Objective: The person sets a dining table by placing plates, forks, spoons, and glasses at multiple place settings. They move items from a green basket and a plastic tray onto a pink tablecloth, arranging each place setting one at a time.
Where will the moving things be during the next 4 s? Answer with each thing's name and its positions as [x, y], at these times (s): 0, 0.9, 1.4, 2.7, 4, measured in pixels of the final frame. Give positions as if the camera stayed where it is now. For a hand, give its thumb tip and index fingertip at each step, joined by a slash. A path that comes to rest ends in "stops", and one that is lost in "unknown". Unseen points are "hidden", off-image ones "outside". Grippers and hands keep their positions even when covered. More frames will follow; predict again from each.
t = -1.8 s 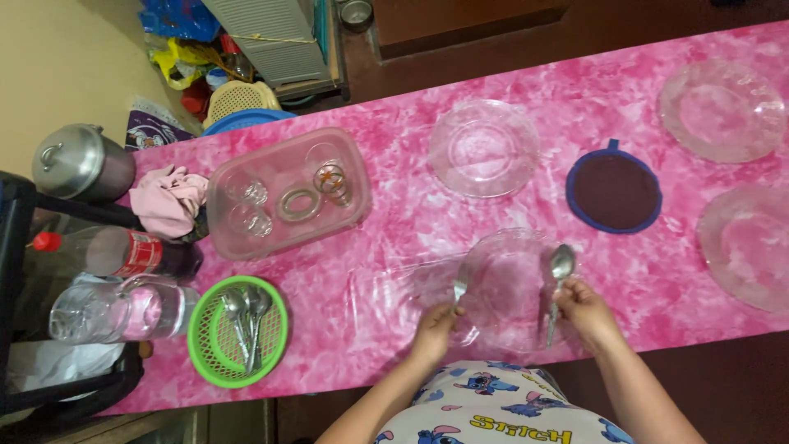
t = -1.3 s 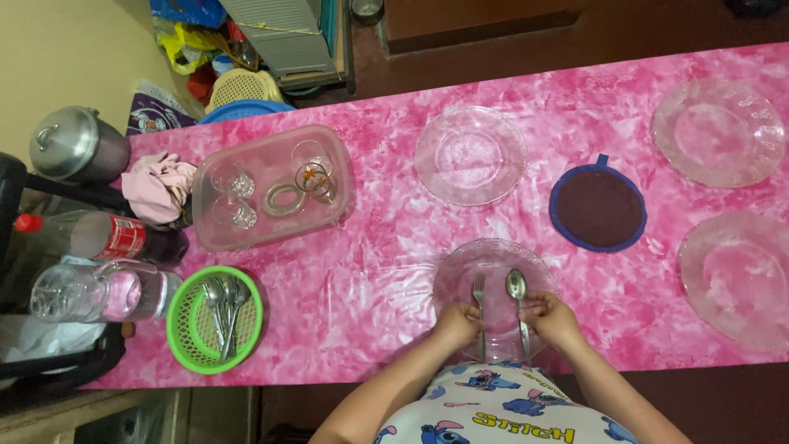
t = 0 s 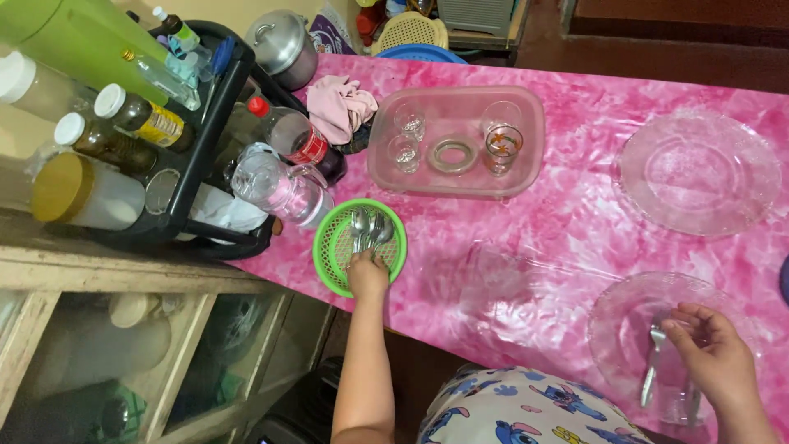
metal fork: hidden [408, 233] [685, 328] outside outside
metal spoon: hidden hidden [655, 338] outside outside
left hand: [377, 257]/[373, 250] [405, 247]/[406, 238] [621, 343]/[626, 352] [741, 408]/[735, 409] outside
right hand: [666, 325]/[680, 310] [629, 323]/[634, 307] [614, 353]/[603, 357] outside outside

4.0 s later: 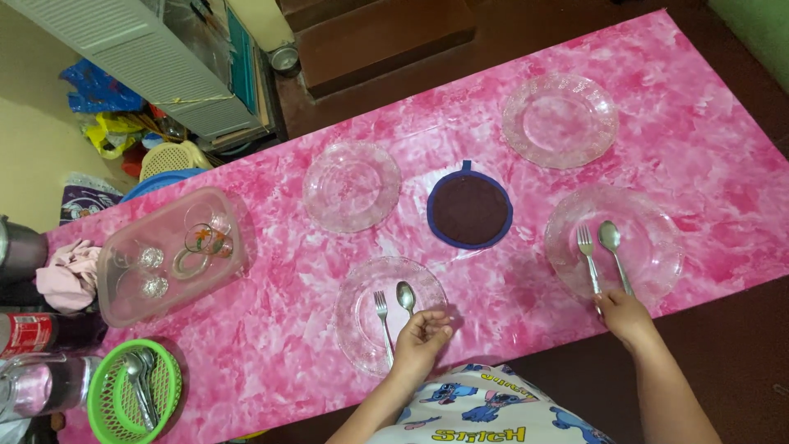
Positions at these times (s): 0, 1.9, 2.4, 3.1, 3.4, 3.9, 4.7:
metal fork: hidden hidden hidden [254, 332] [318, 332] [343, 310] [382, 277]
metal spoon: hidden hidden hidden [253, 319] [321, 323] [342, 307] [375, 282]
left hand: [451, 331]/[445, 317] [160, 393]/[157, 399] [154, 395]/[160, 396] [252, 346]/[251, 346] [315, 347]/[316, 347] [352, 348]/[352, 318] [389, 299]/[386, 291]
right hand: [593, 294]/[592, 310] [329, 340]/[305, 322] [308, 311]/[314, 288] [247, 355]/[251, 341] [311, 339]/[309, 349] [368, 335]/[360, 338] [372, 276]/[370, 274]

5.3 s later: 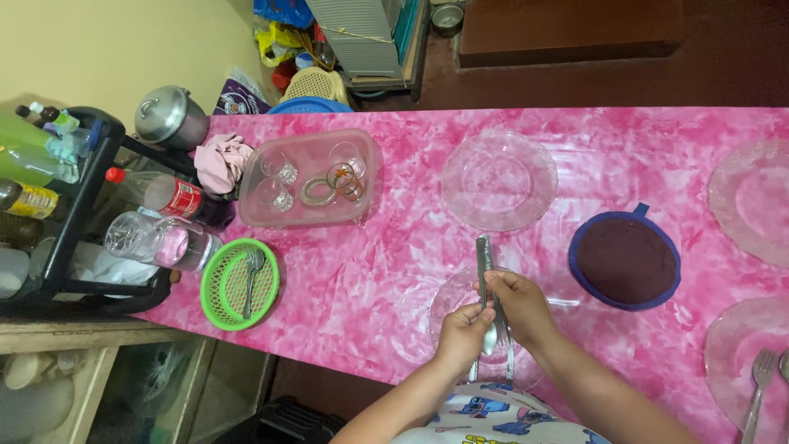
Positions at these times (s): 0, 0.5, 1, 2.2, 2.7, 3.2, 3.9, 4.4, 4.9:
metal fork: [489, 281] [513, 196] [502, 176] [515, 182] stops
metal spoon: [483, 294] [502, 199] [492, 181] stops
metal fork: [250, 284] [250, 284] [250, 284] [250, 284] [258, 270] [251, 269] [381, 274] [533, 281] [537, 327]
metal spoon: [253, 275] [253, 275] [253, 275] [253, 275] [260, 264] [253, 264] [377, 279] [528, 298] [533, 325]
left hand: [492, 311]/[496, 301] [433, 311]/[431, 302] [395, 345]/[389, 335] [325, 300]/[326, 295] [262, 287]/[260, 288] [253, 285]/[254, 289] [409, 308]/[418, 305] [487, 329]/[485, 311] [523, 339]/[522, 327]
right hand: [488, 276]/[480, 278] [505, 183]/[502, 183] [494, 167]/[496, 173] [495, 199]/[502, 183] [482, 229]/[490, 210] [487, 240]/[495, 223] [423, 317]/[419, 310] [522, 297]/[521, 299] [522, 329]/[524, 324]

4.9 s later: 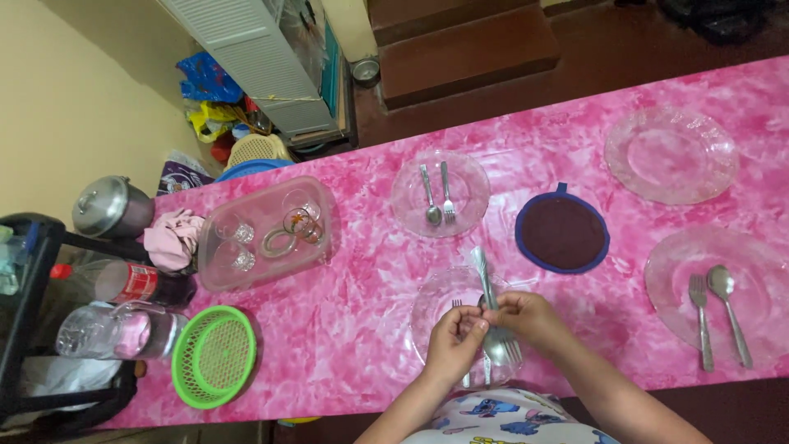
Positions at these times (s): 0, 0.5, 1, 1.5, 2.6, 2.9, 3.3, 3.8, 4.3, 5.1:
metal fork: [494, 311] [463, 328] [486, 326] [537, 333] [682, 148] [672, 149] [678, 144] [672, 152] stops
metal spoon: [489, 308] [466, 350] [476, 342] [517, 330] [668, 156] [659, 156] stops
left hand: [484, 324]/[480, 313] [471, 328]/[471, 332] [479, 333]/[478, 326] [511, 316]/[512, 312] [495, 331]/[484, 319] [489, 329]/[480, 320] [490, 334]/[482, 324] [498, 329]/[490, 321] [444, 328]/[438, 319] [318, 264]/[299, 256]
right hand: [483, 317]/[484, 312] [477, 341]/[473, 346] [489, 337]/[482, 334] [526, 327]/[520, 326] [658, 162]/[662, 167] [652, 163]/[654, 166] [661, 167]/[663, 163] [655, 166]/[676, 153] [571, 226]/[577, 204] [482, 302]/[488, 277]

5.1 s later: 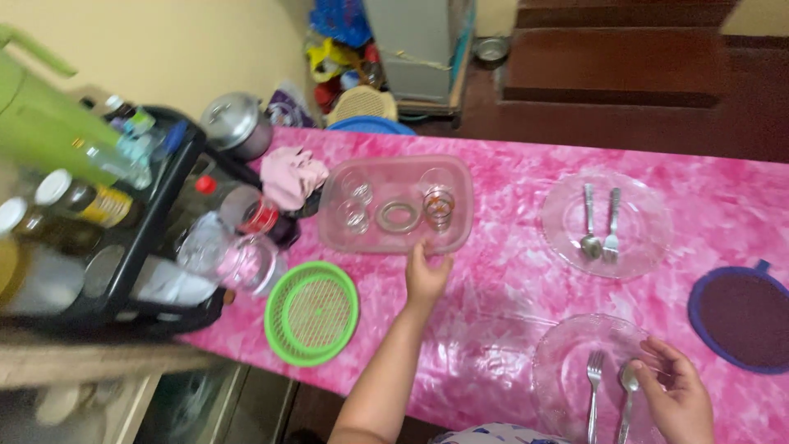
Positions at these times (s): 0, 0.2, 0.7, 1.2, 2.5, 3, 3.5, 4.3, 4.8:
glass with orange flower print: [439, 207] [438, 209] [470, 240] [562, 363] [616, 383] [631, 404] [624, 398] [517, 366] [520, 364]
plain clear glass: [438, 184] [438, 184] [438, 184] [438, 184] [514, 237] [529, 246] [530, 247] [530, 254] [530, 254]
left hand: [449, 255]/[429, 239] [456, 221]/[417, 198] [492, 250]/[466, 221] [546, 357]/[543, 313] [533, 259]/[495, 220] [542, 268]/[515, 230] [548, 273]/[506, 230] [539, 392]/[521, 345] [527, 410]/[509, 332]
right hand: [636, 365]/[650, 339] [647, 373]/[664, 350] [615, 375]/[627, 348] [535, 387]/[563, 342] [580, 398]/[614, 363] [592, 416]/[630, 380] [584, 410]/[619, 373] [548, 399]/[554, 349] unknown

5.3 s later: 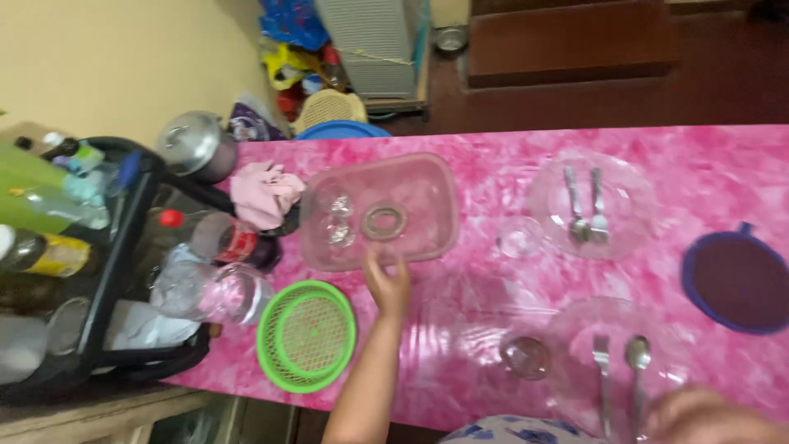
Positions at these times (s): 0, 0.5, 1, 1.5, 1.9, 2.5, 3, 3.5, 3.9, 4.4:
clear cut-pattern glass: [338, 231] [336, 232] [457, 289] [555, 347] [670, 340] [725, 356] [785, 362] outside outside outside
clear cut-pattern glass: [337, 202] [337, 202] [337, 202] [337, 202] [332, 199] [329, 199] [520, 314] [699, 371] [725, 378] [693, 387]
left hand: [397, 253]/[377, 244] [356, 233]/[314, 230] [482, 312]/[454, 264] [465, 271]/[461, 256] [357, 203]/[304, 198] [347, 198]/[308, 193] [545, 338]/[492, 285] [729, 401]/[676, 337] [755, 413]/[703, 346] [731, 417]/[663, 356]
right hand: outside [659, 367]/[671, 335] [530, 361]/[532, 308] [536, 378]/[558, 324] [633, 363]/[683, 320] [676, 371]/[732, 335] [732, 385]/[778, 337] outside outside outside

